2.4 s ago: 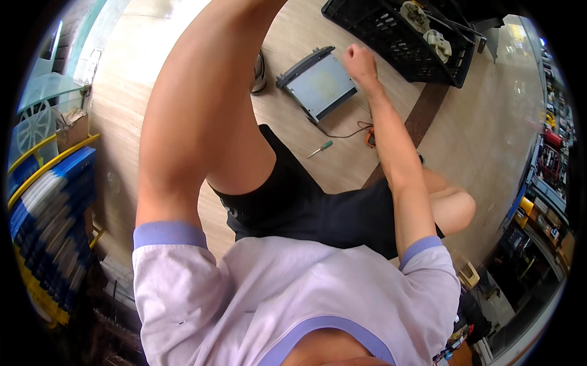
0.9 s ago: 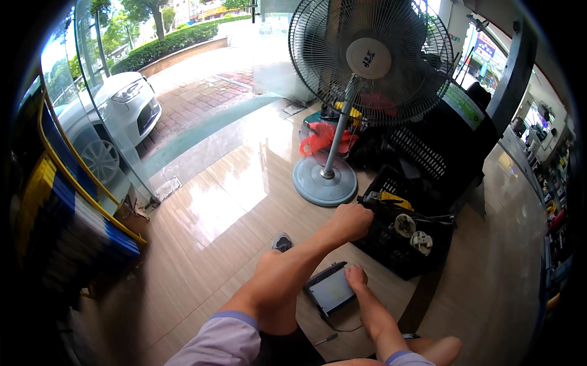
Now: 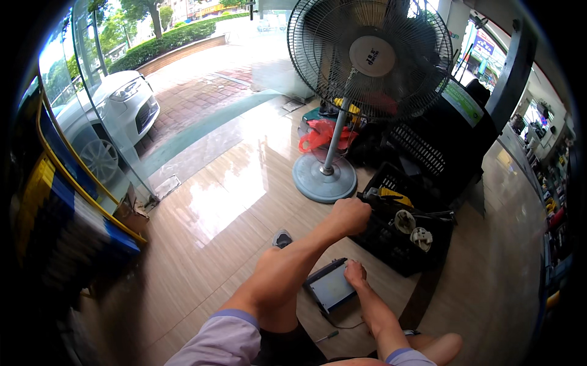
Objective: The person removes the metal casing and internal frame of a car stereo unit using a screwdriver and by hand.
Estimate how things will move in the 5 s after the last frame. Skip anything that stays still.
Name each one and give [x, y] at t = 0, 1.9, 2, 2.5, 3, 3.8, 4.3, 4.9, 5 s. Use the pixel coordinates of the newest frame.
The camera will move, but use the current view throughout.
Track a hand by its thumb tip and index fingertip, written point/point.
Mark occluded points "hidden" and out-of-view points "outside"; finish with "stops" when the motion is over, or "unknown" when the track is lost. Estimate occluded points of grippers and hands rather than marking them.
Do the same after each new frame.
red-handled screwdriver: hidden [377, 320] [362, 326] [348, 337] [346, 340] [336, 337] [336, 330] [334, 335] [331, 338]
left hand: [360, 221]/[357, 220] [398, 270]/[384, 264] [395, 266]/[382, 260] [373, 255]/[361, 246] [371, 260]/[363, 247] [332, 267]/[320, 261] [328, 274]/[317, 267] [323, 275]/[318, 278] [321, 275]/[316, 278]
right hand: [348, 267]/[348, 266] [388, 290]/[386, 291] [372, 302]/[371, 303] [351, 319]/[349, 319] [349, 322]/[347, 321] [349, 307]/[342, 312] [338, 297]/[336, 304] [339, 302]/[339, 306] [335, 302]/[335, 304]

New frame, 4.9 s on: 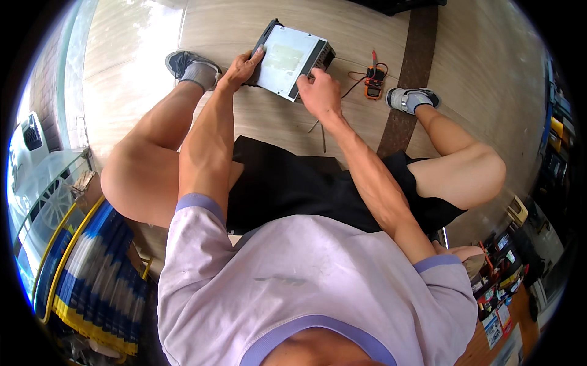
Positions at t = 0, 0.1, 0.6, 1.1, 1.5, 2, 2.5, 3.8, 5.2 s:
silver car stereo unit: [291, 61] [291, 62] [285, 58] [278, 57] [281, 59] [299, 72] [285, 65] [293, 71] [292, 72]
red-handled screwdriver: [322, 126] [319, 134] hidden hidden hidden hidden [331, 109] [354, 75] [331, 68]
left hand: [264, 50]/[265, 54] [263, 51]/[263, 56] [255, 52]/[260, 62] [252, 53]/[258, 59] [264, 49]/[270, 60] [284, 62]/[289, 56] [279, 40]/[281, 51] [318, 86]/[302, 52] [319, 83]/[301, 52]
right hand: [303, 78]/[307, 81] [296, 82]/[300, 82] [268, 90]/[269, 83] [251, 101]/[249, 93] [258, 100]/[252, 91] [268, 96]/[260, 86] [308, 65]/[309, 54] [359, 66]/[367, 53] [337, 56]/[340, 44]

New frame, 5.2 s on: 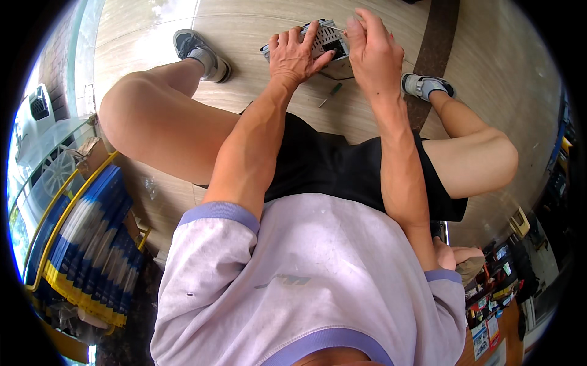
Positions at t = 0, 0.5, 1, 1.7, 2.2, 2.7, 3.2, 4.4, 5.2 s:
red-handled screwdriver: [347, 32] [343, 20] [337, 19] [340, 21] hidden hidden hidden hidden hidden
left hand: [333, 55]/[317, 24] [333, 55]/[318, 24] [332, 54]/[320, 24] [332, 55]/[314, 25] [324, 36]/[313, 27] [319, 28]/[318, 23] [316, 31]/[313, 25] [324, 30]/[316, 26] [313, 26]/[310, 25]
right hand: [353, 20]/[357, 11] outside/[359, 20] [343, 16]/[352, 19] [343, 13]/[336, 1] [331, 14]/[322, 1] [330, 15]/[326, 8] [333, 20]/[327, 11] [335, 16]/[328, 5] [329, 7]/[326, 0]

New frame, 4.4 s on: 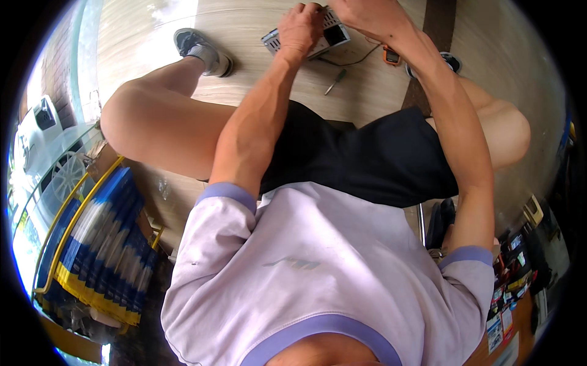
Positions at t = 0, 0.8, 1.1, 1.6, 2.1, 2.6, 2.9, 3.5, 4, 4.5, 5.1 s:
left hand: [322, 15]/[313, 12] [310, 12]/[307, 12] [314, 12]/[311, 10] [307, 12]/[305, 5] [310, 7]/[312, 3] [301, 4]/[313, 3] [298, 4]/[314, 6] [310, 8]/[315, 5] [314, 10]/[316, 3] [318, 13]/[315, 6] [323, 12]/[316, 6]

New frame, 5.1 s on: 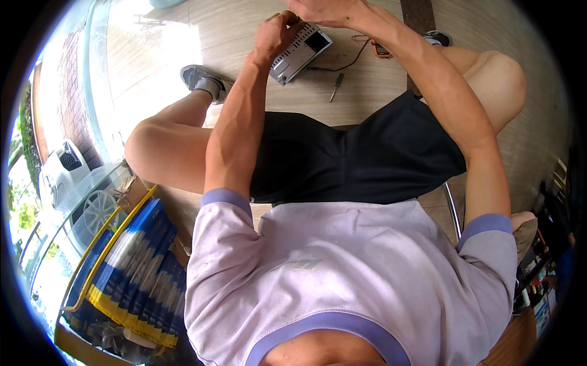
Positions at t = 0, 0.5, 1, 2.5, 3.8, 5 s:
right hand: [285, 11]/[286, 5] [281, 15]/[278, 8] [285, 15]/[276, 8] [290, 19]/[280, 9] [292, 20]/[282, 14] outside

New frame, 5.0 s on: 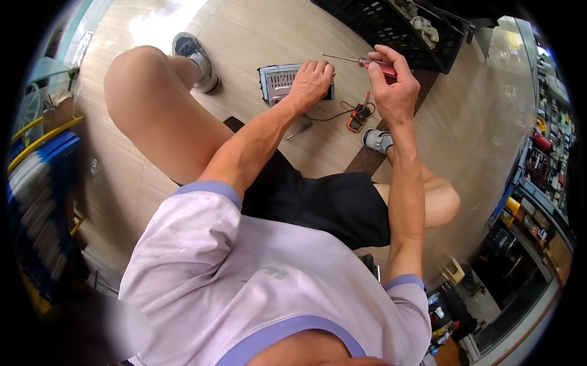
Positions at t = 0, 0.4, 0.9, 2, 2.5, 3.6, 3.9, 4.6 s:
red-handled screwdriver: [366, 64] [305, 78] [305, 78] [303, 79] [304, 77] [301, 78] [301, 77] [304, 70]
left hand: [327, 78]/[329, 72] [339, 84]/[337, 73] stops
right hand: [373, 65]/[376, 48] [313, 81]/[309, 67] [311, 84]/[306, 72] [310, 84]/[305, 73] [311, 83]/[306, 73] [309, 82]/[303, 73] [309, 82]/[304, 73] [301, 72]/[312, 61]

